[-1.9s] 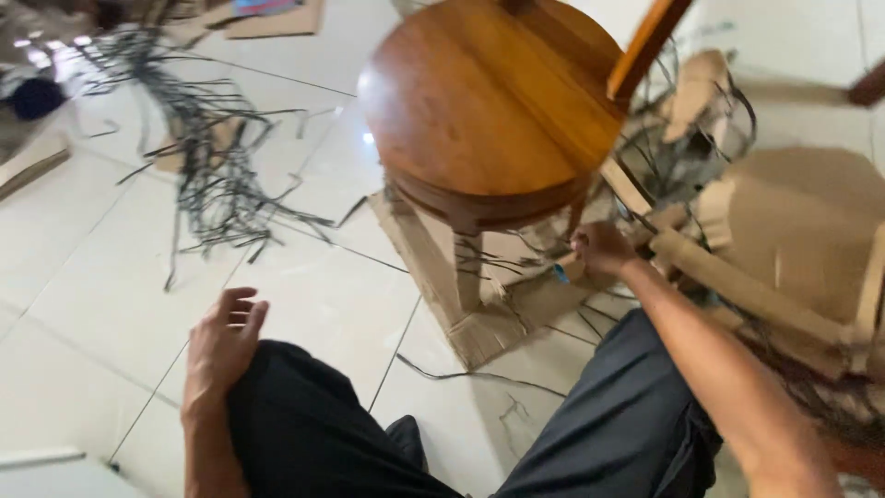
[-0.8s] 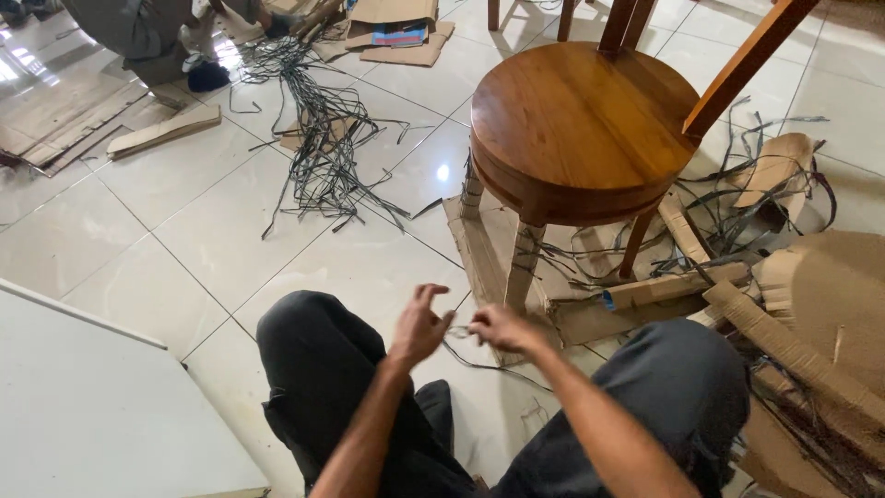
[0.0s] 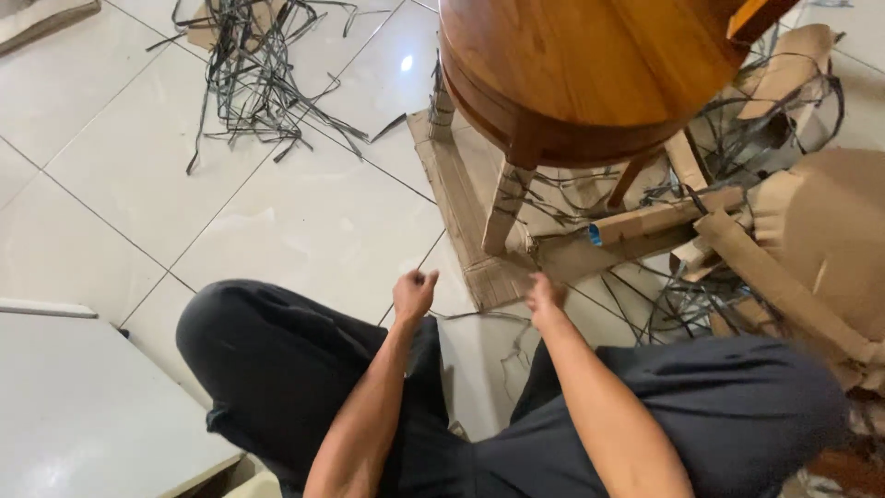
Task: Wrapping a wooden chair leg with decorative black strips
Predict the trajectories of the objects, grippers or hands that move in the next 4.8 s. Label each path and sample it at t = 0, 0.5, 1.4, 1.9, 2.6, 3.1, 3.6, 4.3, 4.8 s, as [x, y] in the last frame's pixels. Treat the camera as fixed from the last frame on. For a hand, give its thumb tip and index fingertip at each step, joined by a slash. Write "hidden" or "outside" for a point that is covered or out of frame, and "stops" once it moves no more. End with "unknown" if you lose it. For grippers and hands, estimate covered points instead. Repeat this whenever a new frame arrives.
thin black tying strip: [477, 281] [520, 239] [494, 251] [480, 255] [478, 261] [473, 257] [490, 252] [491, 245] [500, 239]
left hand: [435, 273]/[427, 285] [470, 225]/[479, 193] [475, 235]/[476, 239] [469, 242]/[473, 251] [467, 277]/[471, 279] [479, 283]/[482, 284] [488, 247]/[483, 247] [489, 245]/[487, 257] [472, 228]/[475, 232]
right hand: [535, 275]/[540, 282] [521, 237]/[519, 237] [513, 247]/[516, 250] [492, 250]/[490, 254] [485, 255]/[486, 249] [489, 260]/[481, 245] [494, 266]/[492, 252] [492, 247]/[493, 242] [512, 240]/[517, 243]

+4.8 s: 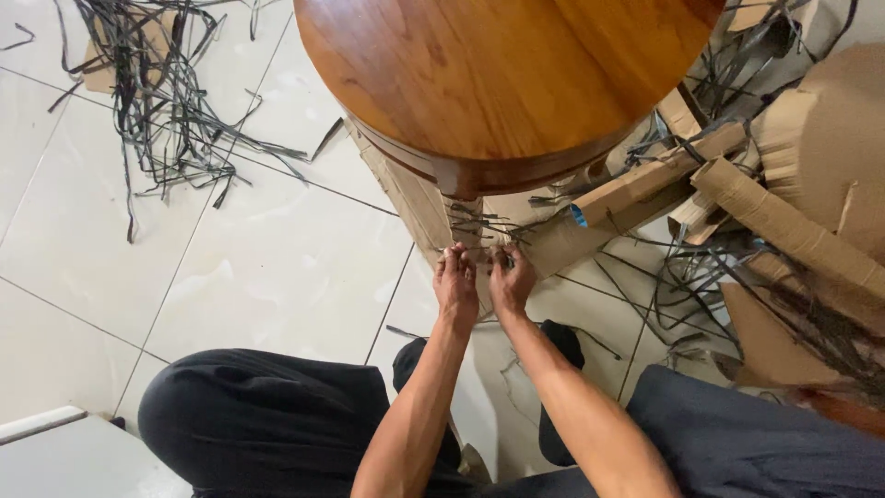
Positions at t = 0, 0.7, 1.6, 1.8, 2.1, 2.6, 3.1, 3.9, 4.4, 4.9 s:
left hand: [446, 247]/[450, 250] [461, 253]/[464, 256] [478, 263]/[478, 262] [476, 259]/[478, 261] [475, 261]/[476, 262] [477, 250]/[461, 253] [469, 239]/[465, 240] [472, 246]/[470, 247] stops
right hand: [494, 248]/[500, 250] [509, 230]/[505, 236] [523, 228]/[523, 230] [488, 245]/[494, 243] [495, 256]/[498, 251] [501, 249]/[504, 253] [481, 253]/[479, 258] [476, 247]/[477, 251] [480, 241]/[479, 252] [480, 240]/[480, 250]

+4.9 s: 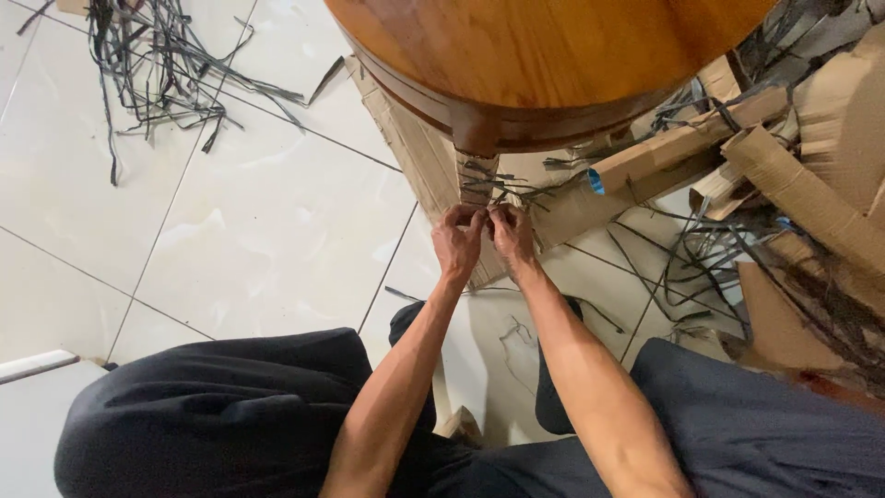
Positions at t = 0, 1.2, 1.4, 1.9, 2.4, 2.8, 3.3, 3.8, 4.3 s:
thin black tying strip: [487, 212] [863, 47] [734, 150] [483, 239] [496, 219] [499, 215] [509, 211] [531, 217] [529, 277]
left hand: [483, 213]/[478, 216] outside [558, 452]/[573, 421] [472, 257]/[468, 251] [494, 221]/[499, 216] [502, 216]/[503, 215] [507, 216]/[510, 215] [516, 216]/[520, 211] [519, 298]/[516, 288]
right hand: [489, 208]/[488, 218] [869, 49]/[862, 58] [744, 158]/[743, 157] [504, 231]/[514, 230] [489, 205]/[502, 209] [498, 200]/[502, 208] [505, 204]/[515, 201] [531, 210]/[543, 209] [536, 278]/[546, 277]

